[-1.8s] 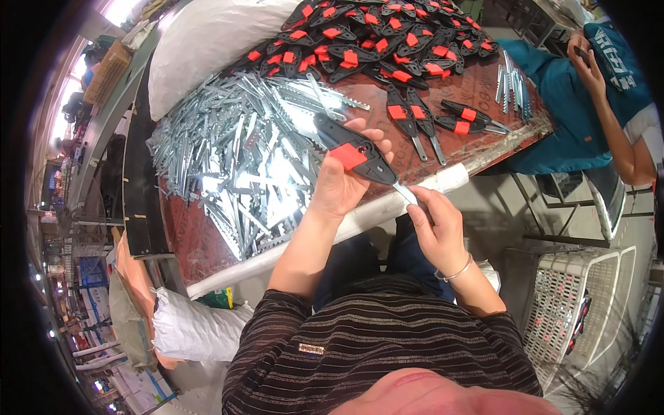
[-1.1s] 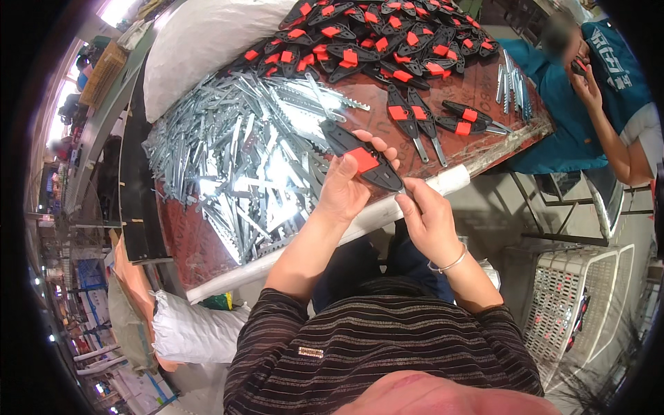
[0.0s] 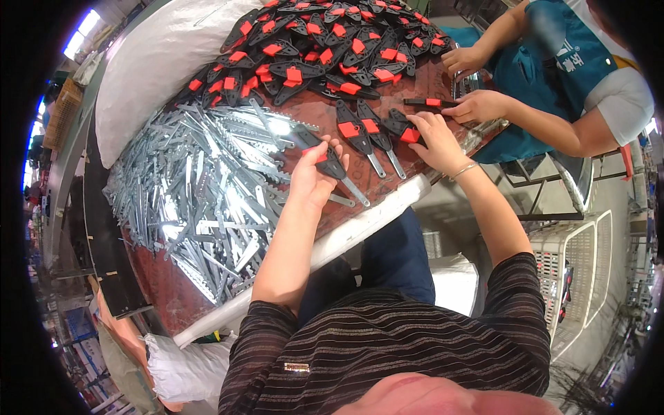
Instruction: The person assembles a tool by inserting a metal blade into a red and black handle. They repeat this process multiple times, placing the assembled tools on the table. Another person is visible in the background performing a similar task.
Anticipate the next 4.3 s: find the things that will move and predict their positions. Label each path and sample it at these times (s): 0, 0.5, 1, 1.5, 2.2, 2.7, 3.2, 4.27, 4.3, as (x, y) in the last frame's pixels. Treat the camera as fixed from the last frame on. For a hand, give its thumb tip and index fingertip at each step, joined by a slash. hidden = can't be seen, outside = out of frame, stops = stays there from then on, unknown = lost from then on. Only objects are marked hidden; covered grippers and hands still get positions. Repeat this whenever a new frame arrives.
red and black handle: (320, 154) (328, 149) (324, 149) (317, 149) (292, 128) (308, 152) (293, 139) (554, 255) (561, 260)
serrated metal blade: (356, 192) (363, 189) (360, 187) (357, 183) (354, 193) (353, 200) (348, 208) hidden hidden
assembled red and black tool: (353, 131) (353, 131) (353, 131) (353, 131) (340, 139) (330, 146) hidden hidden hidden
assembled red and black tool: (373, 128) (359, 123) (350, 122) (341, 103) (330, 123) (322, 139) hidden hidden hidden
assembled red and black tool: (407, 132) (367, 119) (361, 120) (348, 98) (336, 119) (327, 136) hidden hidden hidden
assembled red and black tool: (433, 103) (433, 103) (433, 103) (433, 103) (433, 103) (422, 113) (286, 134) hidden hidden
left hand: (324, 144)/(327, 138) (327, 142)/(328, 133) (321, 139)/(324, 132) (312, 140)/(320, 134) (301, 133)/(319, 125) (300, 136)/(324, 126) (278, 142)/(309, 123) (328, 141)/(358, 128) (333, 144)/(362, 131)
right hand: (414, 144)/(411, 117) (360, 136)/(373, 105) (355, 135)/(359, 103) (345, 118)/(354, 83) (310, 153)/(307, 112) (425, 122)/(429, 100) (289, 133)/(296, 110) (568, 257)/(561, 254) (578, 266)/(570, 263)

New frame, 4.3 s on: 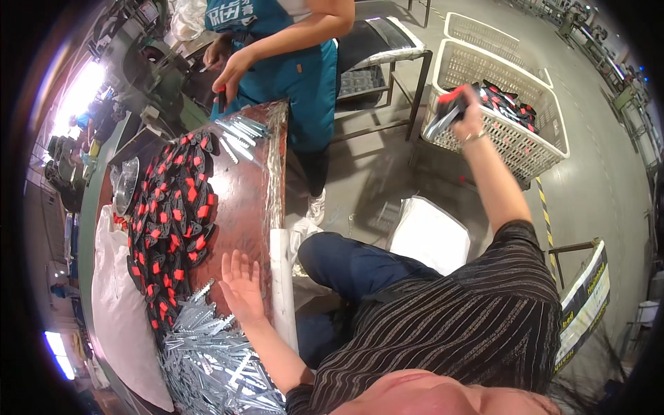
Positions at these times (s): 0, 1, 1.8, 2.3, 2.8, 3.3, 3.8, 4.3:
red and black handle: hidden hidden hidden hidden (203, 251) (210, 288) (229, 294) (215, 309)
serrated metal blade: hidden (254, 302) (254, 302) (252, 301) (245, 274) (238, 248) (210, 262) (237, 286)
left hand: (217, 282)/(226, 254) (259, 334)/(255, 316) (257, 353)/(250, 339) (213, 282)/(206, 273) (214, 259)/(197, 245) (198, 296)/(209, 281) (216, 325)/(216, 300) (205, 326)/(202, 304)
right hand: (465, 84)/(458, 93) outside (259, 353)/(259, 348) (264, 288)/(259, 286) (260, 261)/(267, 263) (258, 243)/(261, 245) (231, 261)/(240, 264) (258, 276)/(267, 285)

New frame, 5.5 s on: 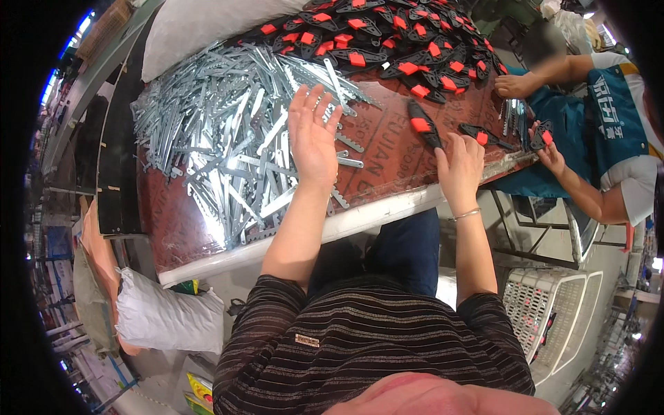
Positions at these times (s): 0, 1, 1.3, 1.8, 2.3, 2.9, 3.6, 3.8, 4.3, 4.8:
red and black handle: (423, 126) (440, 123) stops
red and black handle: hidden (396, 64) (392, 71) (356, 109) (362, 123) (395, 136) (420, 124) stops
serrated metal blade: hidden (409, 144) (438, 138) (406, 179) (406, 188) (421, 174) (426, 163) stops
red and black handle: hidden hidden hidden (369, 81) (369, 81) (369, 81) (369, 81) (369, 81) (366, 79) (366, 67)
serrated metal blade: hidden hidden hidden hidden hidden hidden (346, 143) (396, 154) (418, 169) (397, 168)
left hand: (301, 108)/(305, 87) (409, 70)/(394, 45) (391, 61)/(404, 62) (342, 106)/(363, 89) (350, 119)/(372, 103) (366, 124)/(384, 109) (334, 122)/(322, 105) (360, 114)/(352, 88) (361, 85)/(373, 71) (362, 79)/(369, 66)
right hand: (439, 149)/(446, 139) (425, 172)/(427, 171) (443, 170)/(440, 159) (430, 211)/(420, 202) (428, 214)/(414, 212) (424, 177)/(410, 178) (357, 148)/(359, 142) (401, 158)/(405, 154) (405, 172)/(406, 170) (404, 195)/(399, 180)

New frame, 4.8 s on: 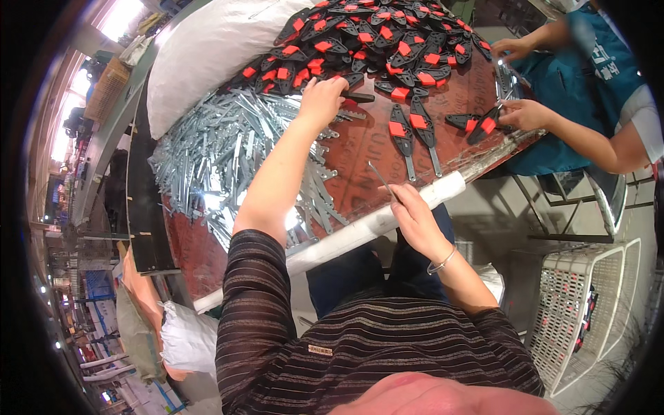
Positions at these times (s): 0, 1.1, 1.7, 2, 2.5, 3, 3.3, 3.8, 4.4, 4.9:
red and black handle: (342, 86) (329, 145) (362, 154) (383, 140) (380, 134) stops
serrated metal blade: (382, 179) (375, 194) (386, 194) (408, 169) (400, 173) stops
red and black handle: hidden (393, 95) (393, 95) (393, 95) (393, 95) (398, 93) (400, 94) (387, 96) (359, 145) (351, 163)
serrated metal blade: hidden hidden hidden hidden (327, 201) (367, 193) (385, 206) (382, 175) (414, 154) (409, 188)
left hand: (341, 99)/(344, 85) (299, 137)/(332, 122) (336, 147)/(370, 137) (315, 143)/(323, 128) (268, 146)/(260, 136) (391, 100)/(391, 82) (404, 102)/(395, 81) (379, 106)/(377, 85) (343, 159)/(349, 126) (325, 164)/(336, 141)
right hand: (396, 204)/(390, 190) (395, 216)/(383, 212) (379, 192)/(394, 174) (395, 169)/(408, 147) (337, 207)/(343, 199) (375, 208)/(380, 200) (383, 214)/(387, 205) (388, 195)/(384, 191) (429, 174)/(421, 165) (429, 201)/(412, 200)

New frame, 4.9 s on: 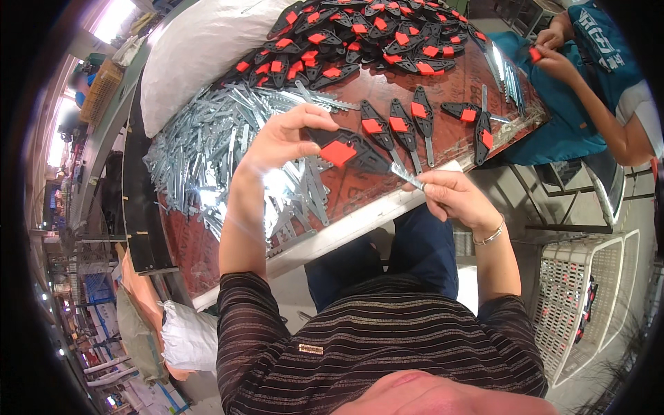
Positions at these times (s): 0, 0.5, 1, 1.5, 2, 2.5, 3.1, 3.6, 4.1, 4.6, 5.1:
red and black handle: (421, 110) (421, 110) (421, 110) (421, 110) (421, 110) (421, 110) (421, 110) (421, 110) (419, 105) (394, 118) (381, 89)
red and black handle: (348, 150) (351, 148) (355, 157) (375, 147) (365, 141) (353, 139) (356, 143) (347, 139) (353, 136) stops
serrated metal blade: (407, 176) (405, 185) (397, 196) (394, 184) (391, 176) (384, 178) (387, 177) (386, 168) (392, 167) (392, 166) (386, 165)
assembled red and black tool: (465, 113) (465, 113) (465, 113) (465, 113) (465, 113) (465, 113) (467, 121) (405, 99) (417, 96) (392, 115) hidden
assembled red and black tool: hidden (453, 97) (453, 97) (453, 97) (453, 97) (443, 95) (466, 114) (405, 94) (418, 93) (395, 114) hidden
left hand: (320, 154)/(331, 130) (328, 155)/(334, 108) (336, 165)/(359, 123) (363, 149)/(375, 127) (361, 131)/(365, 123) (352, 134)/(354, 126) (356, 135)/(360, 127) (350, 131)/(350, 128) (359, 127)/(359, 124) (359, 126)/(358, 125) (354, 124)/(359, 120)
right hand: (427, 188)/(410, 188) (414, 188)/(396, 187) (395, 208)/(385, 179) (380, 185)/(393, 140) (490, 137)/(476, 126) (459, 98)/(438, 84) (483, 126)/(465, 105) (413, 117)/(424, 86) (425, 118)/(436, 88) (410, 135)/(410, 99) (389, 119)/(398, 87)

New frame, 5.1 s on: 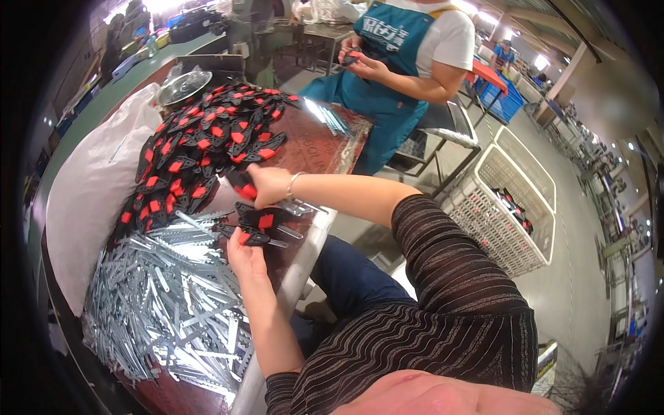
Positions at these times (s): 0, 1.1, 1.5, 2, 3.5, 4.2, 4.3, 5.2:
red and black handle: (243, 186) (229, 208) (251, 193) (457, 178) hidden hidden hidden hidden
red and black handle: (243, 236) (223, 237) (238, 219) (452, 179) hidden hidden hidden hidden
red and black handle: hidden hidden hidden hidden hidden (161, 202) (159, 209) (218, 236)
serrated metal blade: hidden hidden hidden hidden (226, 266) (275, 217) (277, 216) (277, 247)
left hand: (237, 226)/(239, 221) (215, 224)/(223, 221) (231, 214)/(228, 202) (327, 206)/(323, 188) (196, 306)/(191, 295) (176, 203)/(162, 209) (167, 208)/(165, 211) (234, 239)/(226, 234)
right hand: (260, 206)/(254, 178) (224, 227)/(231, 217) (249, 224)/(240, 204) (465, 182)/(453, 177) (244, 262)/(238, 257) (301, 235)/(292, 233) (299, 240)/(287, 238) (302, 248)/(297, 255)

